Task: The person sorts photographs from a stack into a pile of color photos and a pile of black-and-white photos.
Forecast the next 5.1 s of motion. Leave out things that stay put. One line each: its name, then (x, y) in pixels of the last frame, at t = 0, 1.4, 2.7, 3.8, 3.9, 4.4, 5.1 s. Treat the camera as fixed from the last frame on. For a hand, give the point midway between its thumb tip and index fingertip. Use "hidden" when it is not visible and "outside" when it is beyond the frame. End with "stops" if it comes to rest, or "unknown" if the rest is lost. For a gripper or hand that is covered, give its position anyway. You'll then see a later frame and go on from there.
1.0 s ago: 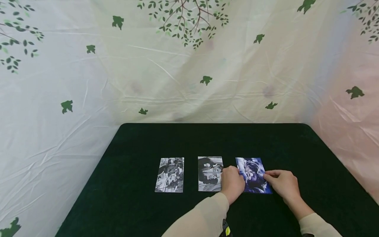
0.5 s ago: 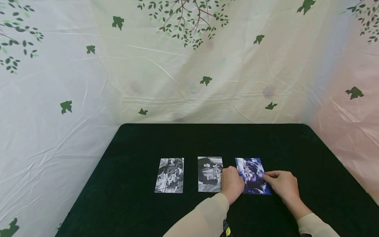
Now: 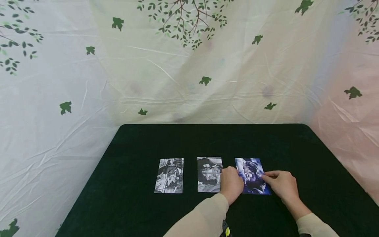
black-and-white photo of a dark-haired person in stripes: (210, 174) (210, 174) (211, 174) (208, 169) (202, 168) (174, 173) (171, 174)
left hand: (241, 177) (197, 166) (201, 173) (195, 165) (189, 164) (163, 169) (160, 171)
right hand: (264, 176) (222, 168) (221, 172) (220, 165) (215, 165) (187, 172) (182, 172)

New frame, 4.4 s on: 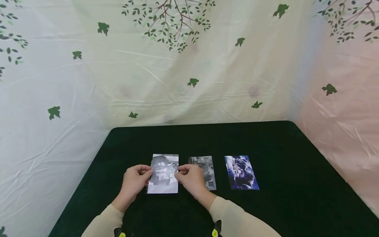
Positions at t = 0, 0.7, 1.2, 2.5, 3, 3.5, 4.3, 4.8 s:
gray black-and-white photo of an indoor scene: (203, 172) (203, 172) (203, 172) (203, 172) (203, 172) (203, 172) (195, 170) (191, 166)
left hand: (153, 170) (150, 172) (151, 173) (151, 174) (156, 167) (190, 170) (193, 174) (192, 173)
right hand: (177, 171) (172, 172) (173, 172) (172, 173) (189, 164) (213, 168) (211, 173) (210, 172)

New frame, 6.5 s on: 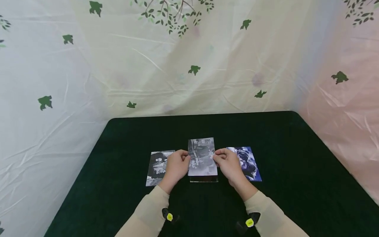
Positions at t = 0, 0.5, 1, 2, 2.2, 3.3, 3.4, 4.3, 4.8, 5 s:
gray black-and-white photo of an indoor scene: (202, 157) (188, 149) (166, 162) (162, 168) stops
dark color photo with an orange glow: (204, 179) (204, 179) (204, 179) (204, 179) (204, 179) (204, 179) (204, 179) (204, 179) (204, 179) (201, 164)
left hand: (190, 155) (176, 149) (156, 160) (152, 167) (152, 167) (152, 161) (155, 159) (194, 163) stops
right hand: (214, 154) (201, 148) (179, 162) (174, 166) (174, 166) (179, 161) (186, 160) (213, 160) stops

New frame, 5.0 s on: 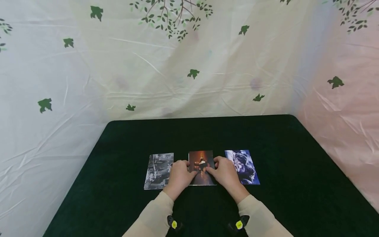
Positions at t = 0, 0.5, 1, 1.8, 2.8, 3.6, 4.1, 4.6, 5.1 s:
dark color photo with an orange glow: (202, 168) (202, 166) (202, 166) (205, 163) (242, 160) (242, 166) stops
left hand: (194, 167) (195, 168) (195, 167) (192, 159) (231, 156) (230, 162) (230, 164) (230, 165) (220, 151)
right hand: (210, 164) (210, 163) (211, 161) (217, 155) (253, 152) (252, 160) (252, 161) (252, 161) (253, 157)

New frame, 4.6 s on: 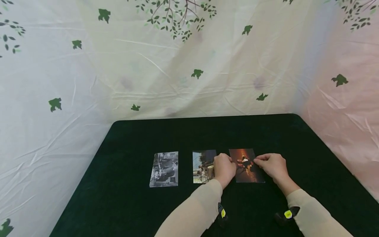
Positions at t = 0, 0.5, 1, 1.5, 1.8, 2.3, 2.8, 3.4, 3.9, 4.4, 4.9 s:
color photo of an outdoor scene with sky and trees: (204, 167) (204, 167) (204, 167) (204, 167) (204, 167) (208, 163) (207, 163) (207, 163) (207, 160) (208, 157) (223, 152)
left hand: (234, 164) (224, 149) (192, 157) (194, 163) (196, 163) (197, 163) (196, 162) (196, 161) (195, 159) (195, 155) (208, 149)
right hand: (256, 159) (257, 155) (218, 161) (215, 165) (214, 164) (214, 164) (214, 164) (215, 162) (217, 158) (219, 154) (234, 148)

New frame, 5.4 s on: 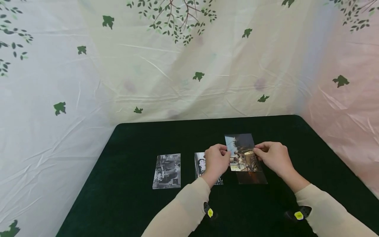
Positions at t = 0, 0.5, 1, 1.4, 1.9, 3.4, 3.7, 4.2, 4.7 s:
color photo of an outdoor scene with sky and trees: (242, 152) (248, 158) (248, 164) stops
left hand: (230, 149) (236, 155) (236, 162) (237, 165) (236, 169) (200, 153) (195, 160) (197, 165) (197, 166)
right hand: (255, 149) (260, 154) (259, 160) (259, 163) (259, 165) (237, 158) (220, 160) (219, 163) (217, 165)

